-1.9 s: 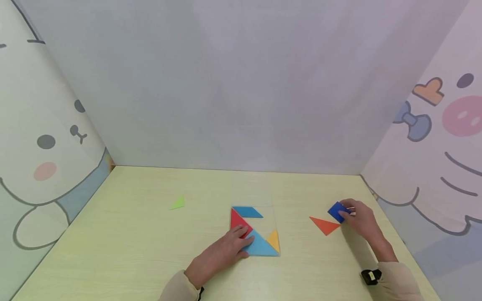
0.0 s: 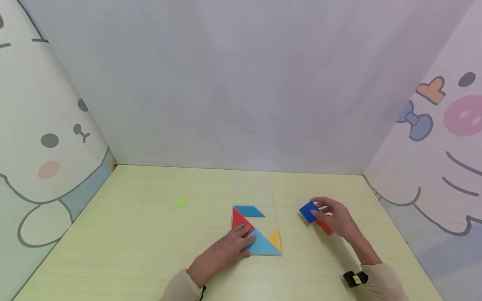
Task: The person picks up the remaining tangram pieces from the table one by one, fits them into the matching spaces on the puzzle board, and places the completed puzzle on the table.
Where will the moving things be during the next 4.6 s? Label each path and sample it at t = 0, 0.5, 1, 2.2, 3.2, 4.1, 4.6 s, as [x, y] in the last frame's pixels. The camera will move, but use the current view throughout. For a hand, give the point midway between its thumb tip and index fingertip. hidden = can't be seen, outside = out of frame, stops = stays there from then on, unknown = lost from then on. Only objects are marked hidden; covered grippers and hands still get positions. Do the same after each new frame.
dark blue square tangram piece: [310, 212] [299, 213] [289, 215] [270, 223] [266, 227] stops
right hand: [314, 209] [303, 210] [292, 213] [272, 221] [268, 225] [269, 226] [270, 232]

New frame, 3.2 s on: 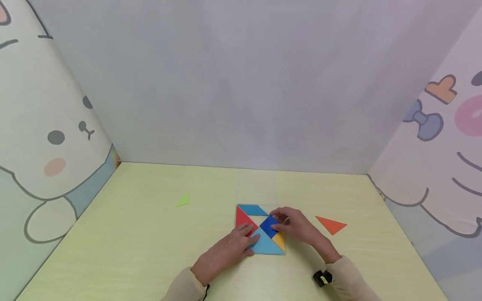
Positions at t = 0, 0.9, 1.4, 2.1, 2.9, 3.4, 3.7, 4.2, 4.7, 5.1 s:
left hand: [257, 250] [257, 250] [257, 250] [239, 226] [223, 214] [208, 205] [197, 203] [188, 200] [181, 200] [182, 200]
right hand: [272, 225] [273, 226] [274, 231] [271, 241] [272, 248] [273, 249] unknown

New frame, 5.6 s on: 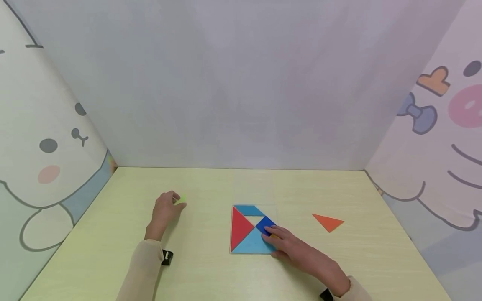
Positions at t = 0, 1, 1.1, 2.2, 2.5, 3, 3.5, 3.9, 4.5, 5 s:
small light green triangle tangram piece: [181, 201] [188, 204] [189, 204] [217, 205] [223, 206] [235, 207] [244, 210] [249, 213] [253, 216] [256, 217]
left hand: [179, 204] [184, 203] [186, 203] [216, 205] [222, 207] [234, 207] [244, 210] [249, 213] [253, 215] [256, 216]

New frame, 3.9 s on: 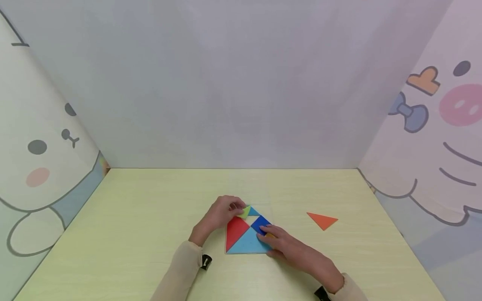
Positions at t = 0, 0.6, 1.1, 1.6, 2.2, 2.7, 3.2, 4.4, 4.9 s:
left hand: [244, 213] [249, 215] [251, 216] [252, 218] [254, 220] [253, 221] [249, 227] [250, 236] [251, 236]

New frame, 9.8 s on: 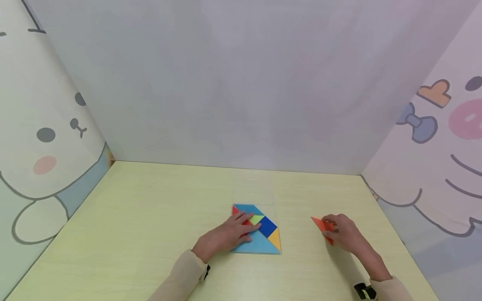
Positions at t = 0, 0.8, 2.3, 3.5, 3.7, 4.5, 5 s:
orange triangle tangram piece: [325, 227] [325, 226] [294, 215] [280, 213] [278, 213] [271, 212] [270, 212]
right hand: [325, 231] [325, 227] [295, 214] [280, 211] [278, 211] [269, 211] [268, 210]

